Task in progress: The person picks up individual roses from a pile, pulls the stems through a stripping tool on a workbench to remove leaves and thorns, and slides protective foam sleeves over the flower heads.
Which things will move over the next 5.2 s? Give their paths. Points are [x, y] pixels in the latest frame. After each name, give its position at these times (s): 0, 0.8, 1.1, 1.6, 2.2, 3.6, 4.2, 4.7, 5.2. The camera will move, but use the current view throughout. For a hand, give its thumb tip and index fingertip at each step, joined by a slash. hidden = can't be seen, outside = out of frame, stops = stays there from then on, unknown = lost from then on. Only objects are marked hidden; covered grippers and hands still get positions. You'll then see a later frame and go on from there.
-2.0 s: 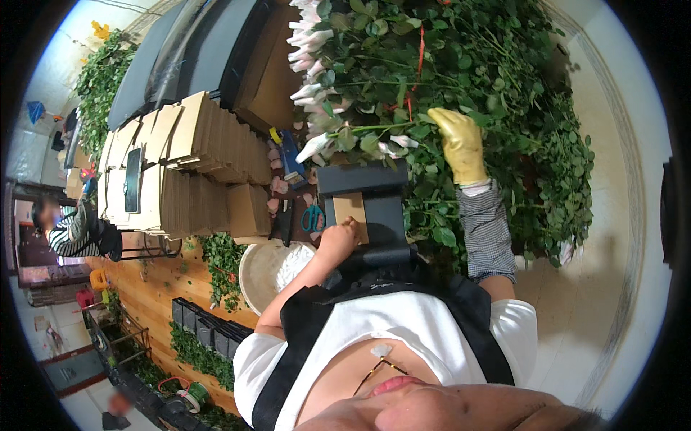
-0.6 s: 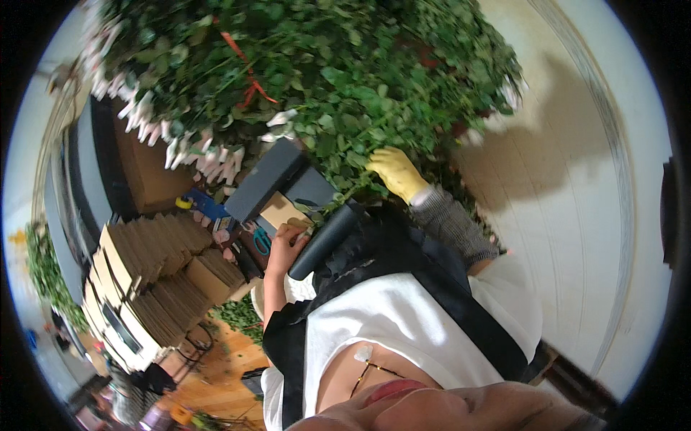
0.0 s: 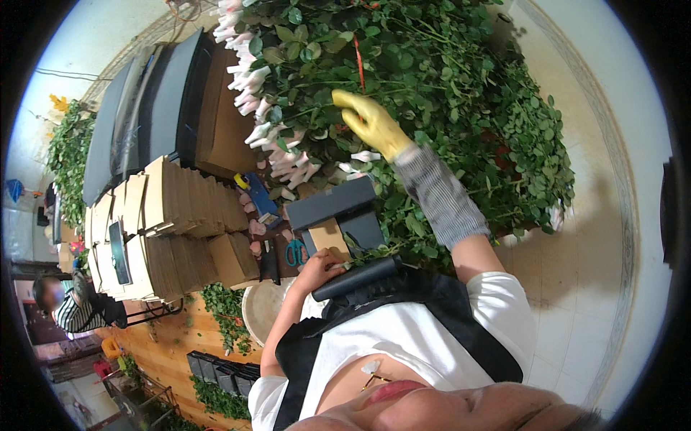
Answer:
pair of leafy sleeved roses: [337, 106] [361, 104] [387, 144] [402, 220] [406, 223] [628, 256] [602, 166] [553, 154] hidden
left hand: [342, 271]/[341, 261] [342, 269]/[342, 258] [346, 266]/[344, 255] [340, 266]/[341, 260] [343, 259]/[341, 240] [340, 268]/[339, 257] [329, 269]/[327, 260] [325, 274]/[321, 265] [334, 273]/[329, 264]
right hand: [349, 113]/[342, 94] [377, 101]/[370, 100] [444, 148]/[428, 132] [442, 222]/[432, 209] [456, 213]/[446, 205] [634, 263]/[640, 249] [574, 121]/[569, 120] [551, 148]/[564, 148] [432, 162]/[425, 139]

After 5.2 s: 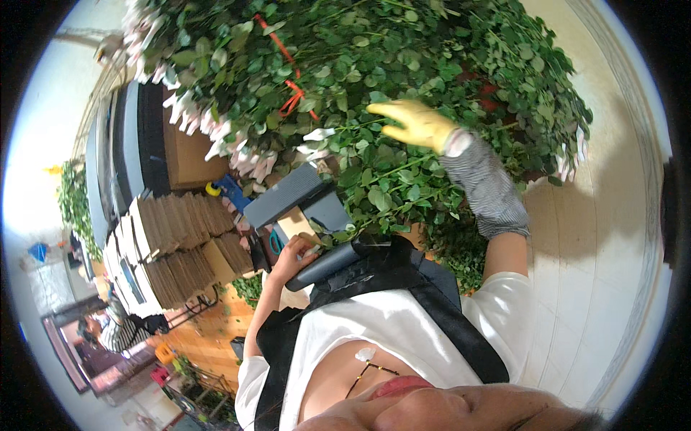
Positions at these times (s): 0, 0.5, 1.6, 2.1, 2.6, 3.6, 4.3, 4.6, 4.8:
long-stemmed sleeved pink rose: hidden hidden hidden [312, 45] [338, 70] [332, 60] [347, 41] [423, 81] [345, 107]
left hand: [315, 256]/[310, 248] [323, 254]/[318, 245] [319, 251]/[314, 241] [319, 252]/[314, 242] [320, 250]/[314, 241] [323, 248]/[318, 238] [322, 246]/[318, 238] [322, 246]/[319, 236] [309, 240]/[301, 220]
right hand: [388, 126]/[376, 102] [378, 98]/[374, 98] [309, 104]/[300, 83] [314, 51]/[313, 45] [360, 61]/[356, 60] [331, 64]/[330, 64] [419, 31]/[420, 12] [436, 85]/[434, 66] [430, 107]/[412, 89]

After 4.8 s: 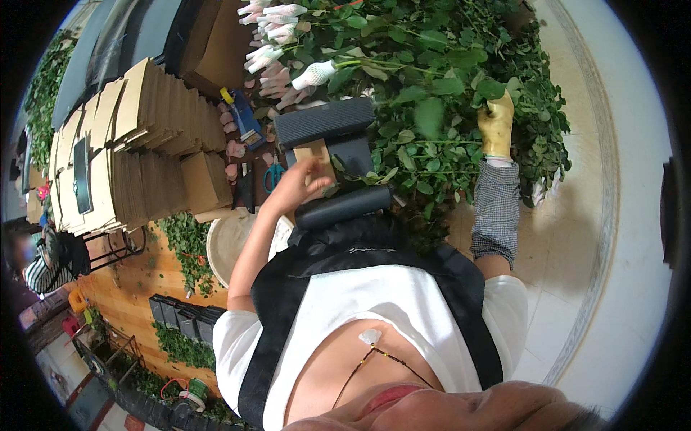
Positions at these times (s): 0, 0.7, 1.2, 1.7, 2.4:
long-stemmed sleeved pink rose: [416, 73] [427, 61] [472, 134] [447, 133] [455, 132]
sleeved pink rose: hidden hidden [375, 109] [427, 90] [458, 122]
left hand: [328, 179]/[321, 158] [359, 76]/[358, 93] [328, 115]/[325, 111] [397, 112]/[395, 101] [286, 85]/[278, 78]
right hand: [483, 104]/[479, 86] [463, 80]/[476, 71] [488, 129]/[468, 112] [465, 128]/[443, 118] [457, 129]/[460, 117]

